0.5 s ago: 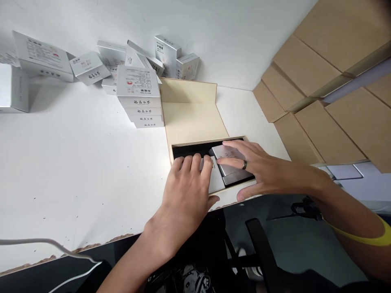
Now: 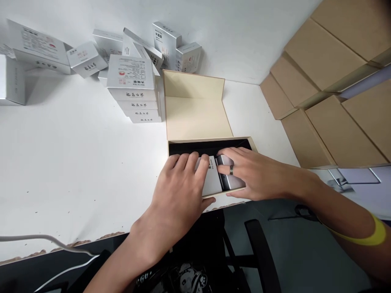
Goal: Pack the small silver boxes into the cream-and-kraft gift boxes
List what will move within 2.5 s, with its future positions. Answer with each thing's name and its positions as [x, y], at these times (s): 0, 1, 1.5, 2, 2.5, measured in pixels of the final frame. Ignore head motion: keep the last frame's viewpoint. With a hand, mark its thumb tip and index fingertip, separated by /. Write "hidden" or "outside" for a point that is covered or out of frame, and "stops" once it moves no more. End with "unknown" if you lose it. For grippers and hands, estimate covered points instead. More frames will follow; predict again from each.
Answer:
small silver box: [232, 173] [241, 172] [241, 172] hidden hidden
cream-and-kraft gift box: [205, 146] [205, 146] [215, 144] [222, 172] [222, 174]
left hand: [208, 194]/[205, 157] [214, 196]/[207, 156] [223, 206]/[213, 171] [202, 240]/[181, 196] [187, 223]/[179, 158]
right hand: [226, 191]/[219, 175] [226, 112]/[224, 101] [214, 87]/[215, 89] [283, 245]/[262, 237] [245, 198]/[267, 180]

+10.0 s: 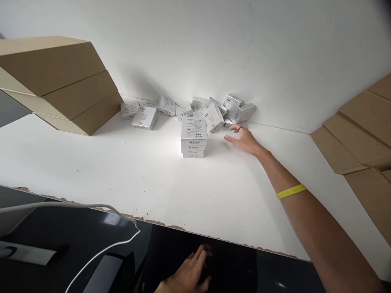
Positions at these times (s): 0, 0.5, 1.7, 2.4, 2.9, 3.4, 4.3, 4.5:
small silver box: [219, 106] [216, 108] [272, 149] [243, 155] [240, 170] stops
small silver box: [213, 116] [210, 115] [279, 167] [254, 161] [240, 215] [266, 165] [195, 197] [228, 209]
left hand: [207, 286]/[212, 256] [204, 284]/[209, 258] [213, 282]/[217, 262] [216, 281]/[218, 261] [214, 277]/[215, 253] [213, 272]/[214, 252] unknown
right hand: [223, 139]/[228, 131] [214, 122]/[218, 118] [267, 177]/[268, 172] [240, 163]/[245, 159] [245, 219]/[254, 225] [278, 163]/[273, 167] [193, 219]/[198, 192] [231, 228]/[229, 201]

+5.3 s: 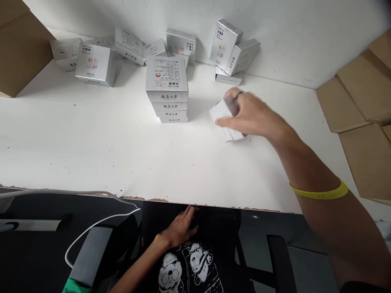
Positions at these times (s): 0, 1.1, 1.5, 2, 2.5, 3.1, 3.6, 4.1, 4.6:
small silver box: [227, 112] [209, 107] [208, 107] [211, 106] [214, 104] [211, 103] [224, 69] [225, 92] [208, 93]
left hand: [197, 227]/[199, 212] [192, 230]/[194, 212] [192, 231]/[194, 214] [190, 232]/[191, 213] [188, 231]/[188, 209] [190, 231]/[189, 210] [193, 232]/[193, 214] [190, 231]/[191, 214] [189, 231]/[192, 215]
right hand: [219, 123]/[225, 106] [191, 108]/[205, 91] [192, 106]/[206, 91] unknown

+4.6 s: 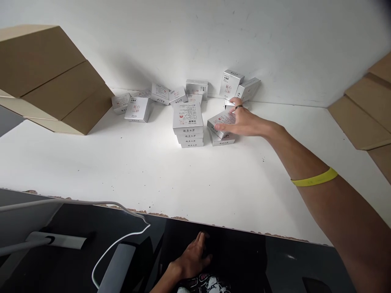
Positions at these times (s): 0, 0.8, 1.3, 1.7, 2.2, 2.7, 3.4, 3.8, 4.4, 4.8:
small silver box: [222, 123] [222, 129] [223, 132] stops
small silver box: [249, 90] [249, 90] [248, 91] [241, 103] [228, 124] stops
small silver box: [235, 107] [235, 107] [235, 107] [235, 107] [235, 107] [236, 105] [249, 108] [257, 100] [271, 111] [281, 108]
left hand: [209, 258]/[210, 239] [206, 256]/[207, 232] [214, 257]/[209, 228] [212, 256]/[210, 231] [208, 250]/[210, 237] [207, 248]/[209, 239] [207, 246]/[210, 240] [207, 245]/[210, 240] stops

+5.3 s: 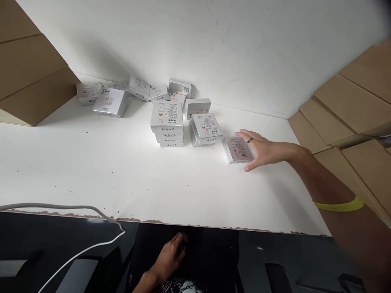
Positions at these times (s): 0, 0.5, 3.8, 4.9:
small silver box: [238, 149] [235, 106] [210, 116] [210, 116]
left hand: [184, 246]/[187, 244] [183, 247]/[187, 245] [227, 214]/[212, 183] [239, 198]/[235, 198]
right hand: [245, 170]/[233, 135] [229, 128]/[238, 99] unknown

